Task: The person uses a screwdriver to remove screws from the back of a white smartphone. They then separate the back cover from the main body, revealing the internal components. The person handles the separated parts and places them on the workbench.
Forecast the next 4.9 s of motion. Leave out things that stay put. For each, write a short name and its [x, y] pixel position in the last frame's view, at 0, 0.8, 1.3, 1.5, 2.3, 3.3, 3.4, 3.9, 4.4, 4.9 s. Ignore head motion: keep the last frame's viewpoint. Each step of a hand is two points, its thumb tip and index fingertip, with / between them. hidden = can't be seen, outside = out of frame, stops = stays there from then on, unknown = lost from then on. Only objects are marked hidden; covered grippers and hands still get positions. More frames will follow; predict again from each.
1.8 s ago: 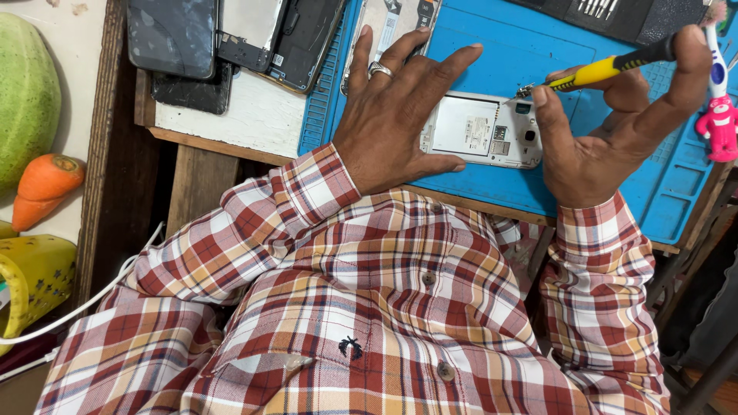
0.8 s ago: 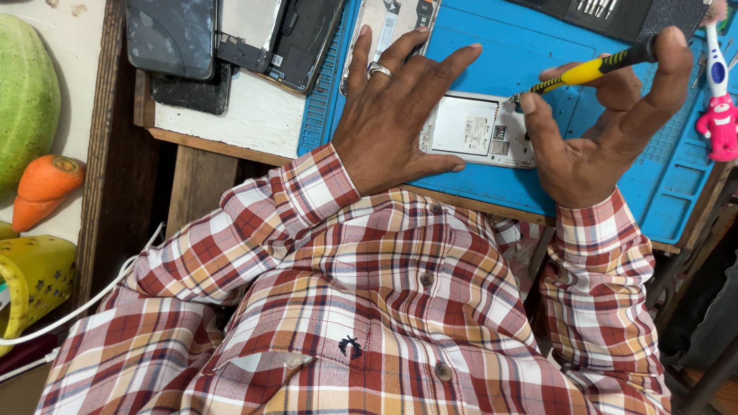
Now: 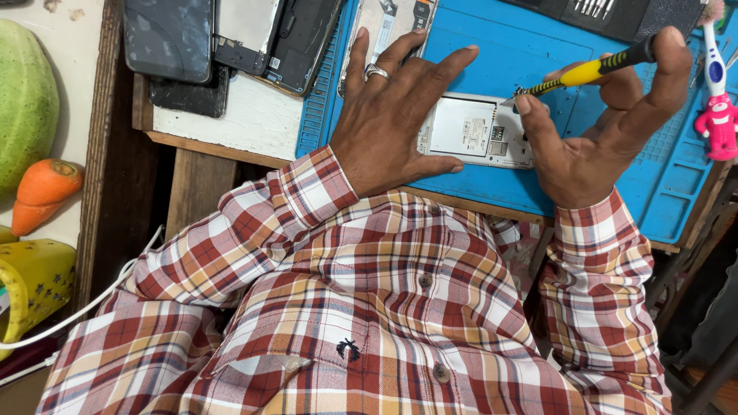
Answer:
yellow and black screwdriver: [580, 74] [580, 68] [579, 65] [578, 59] [608, 28] [623, 20] [699, 8] [633, 34] [493, 79] hidden
white smartphone: [476, 131] [475, 128] [474, 127] [474, 121] [474, 98] [463, 89] [461, 89] [437, 72] [445, 30] [457, 68]
left hand: [456, 175]/[469, 54] [455, 174]/[468, 53] [455, 172]/[466, 49] [453, 168]/[466, 44] [464, 145]/[469, 50] [445, 130]/[443, 67] [442, 138]/[449, 52] [417, 113]/[434, 34] [387, 36]/outside [425, 93]/[433, 9]
right hand: [531, 103]/[662, 57] [532, 103]/[658, 54] [538, 100]/[658, 44] [531, 96]/[654, 47] [548, 81]/[685, 21] [558, 60]/outside [616, 46]/outside [578, 88]/outside [486, 92]/[516, 28] [464, 91]/[494, 26]

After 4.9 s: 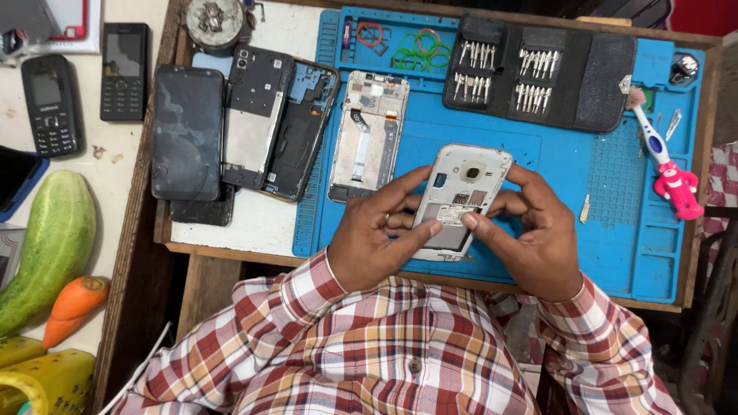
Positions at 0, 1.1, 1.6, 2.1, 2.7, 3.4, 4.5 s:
white smartphone: [460, 203] [460, 193] [457, 178] [456, 172] [473, 174] [469, 179] [481, 181]
left hand: [435, 228]/[433, 162] [441, 207]/[428, 143] [435, 194]/[420, 123] [411, 176]/[462, 190] [416, 174]/[465, 190] [416, 175]/[466, 180] [426, 182]/[467, 196]
right hand: [469, 219]/[486, 166] [467, 205]/[499, 154] [481, 202]/[489, 151] [501, 184]/[538, 135] [521, 178]/[534, 149] [514, 183]/[525, 151] [527, 192]/[543, 159]

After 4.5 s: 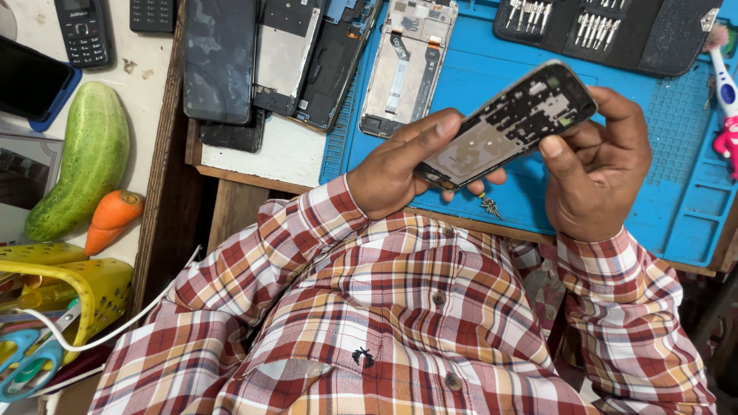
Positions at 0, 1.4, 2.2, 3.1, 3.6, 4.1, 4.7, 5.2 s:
white smartphone: [505, 128] [516, 192] [501, 159] [503, 158] [513, 114] [540, 161] [501, 137] [505, 140]
left hand: [446, 122]/[487, 143] [480, 199]/[499, 204] [454, 132]/[494, 165] [451, 131]/[494, 178] [451, 118]/[500, 131] [490, 148]/[498, 171] [468, 108]/[477, 133] [460, 109]/[494, 128]
right hand: [553, 143]/[576, 108] [609, 177]/[554, 190] [618, 127]/[555, 148] [595, 140]/[555, 159] [576, 109]/[556, 118] [577, 135]/[581, 104] [464, 189]/[546, 83] [479, 187]/[528, 87]

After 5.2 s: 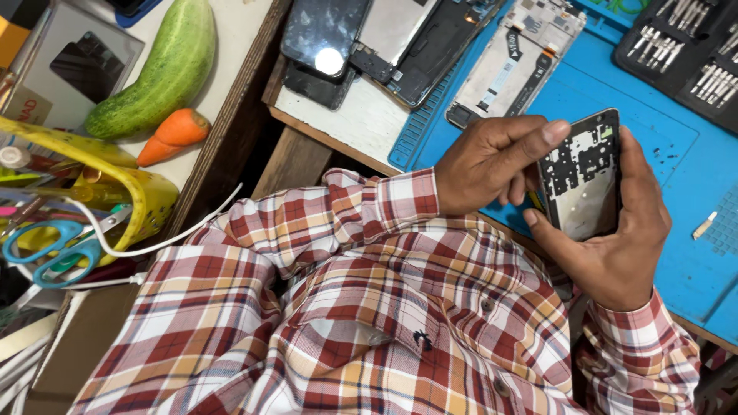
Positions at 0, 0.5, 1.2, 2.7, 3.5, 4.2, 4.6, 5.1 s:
white smartphone: [580, 175] [570, 175] [571, 142] [529, 133] [520, 163] [534, 160] [585, 143] [589, 170]
left hand: [553, 133]/[568, 160] [530, 121]/[542, 159] [495, 75]/[541, 116] [503, 75]/[570, 76] [525, 112]/[541, 146] [515, 101]/[548, 138] [521, 107]/[549, 136] [542, 172]/[551, 178]
right hand: [533, 213]/[621, 130] [520, 214]/[619, 132] [614, 220]/[593, 195] [510, 214]/[519, 193] [530, 202]/[572, 162] [531, 207]/[543, 195] [576, 188]/[584, 181] [664, 178]/[631, 161]

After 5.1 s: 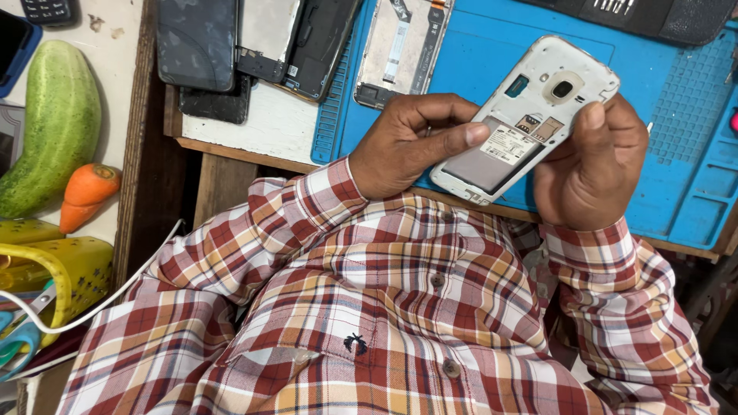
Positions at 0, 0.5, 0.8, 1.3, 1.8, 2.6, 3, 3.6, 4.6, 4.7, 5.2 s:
white smartphone: [525, 121] [517, 121] [528, 114] [520, 112] [524, 133] [512, 129] [521, 131] [522, 129] [526, 132] [524, 132] [512, 78]
left hand: [477, 136]/[491, 138] [476, 138]/[489, 135] [480, 140]/[499, 127] [464, 109]/[495, 79] [470, 130]/[503, 101] [468, 146]/[516, 139] [483, 148]/[504, 159] [483, 147]/[506, 154] [487, 133]/[485, 163] [487, 134]/[478, 164] [465, 100]/[470, 124]
right hand: [597, 110]/[564, 100] [598, 103]/[557, 97] [613, 91]/[570, 89] [580, 123]/[578, 73] [561, 155]/[600, 52] [579, 131]/[582, 88] [589, 106]/[578, 80] [597, 108]/[578, 80] [560, 123]/[580, 85] [566, 120]/[578, 91] [515, 137]/[527, 92]

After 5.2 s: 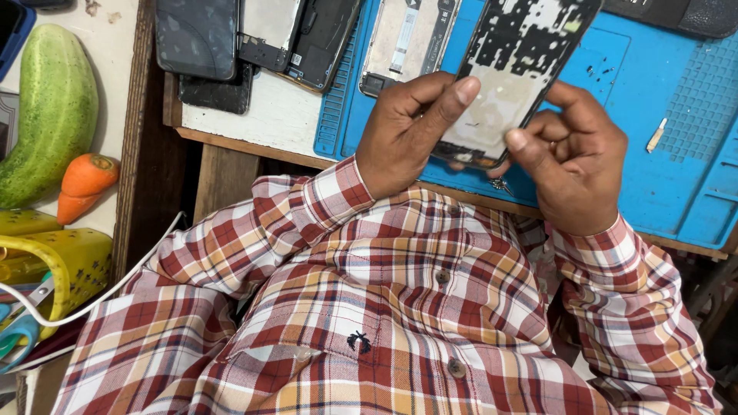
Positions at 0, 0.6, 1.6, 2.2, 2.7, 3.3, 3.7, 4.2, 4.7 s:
white smartphone: [517, 69] [534, 65] [538, 80] [528, 101] [635, 62] [608, 100] [569, 100] [506, 97] [499, 94]
left hand: [468, 91]/[472, 116] [478, 121]/[478, 43] [475, 104]/[471, 100] [474, 116]/[466, 118] [347, 214]/[346, 212] [302, 219]/[303, 206] [274, 219]/[285, 219] [293, 250]/[300, 227] [298, 234]/[300, 225]
right hand: [518, 131]/[531, 84] [518, 136]/[554, 67] [547, 117]/[558, 107] [558, 110]/[558, 112] [634, 110]/[650, 90] [603, 137]/[626, 117] [596, 95]/[604, 80] [505, 115]/[535, 62] [508, 177]/[552, 127]

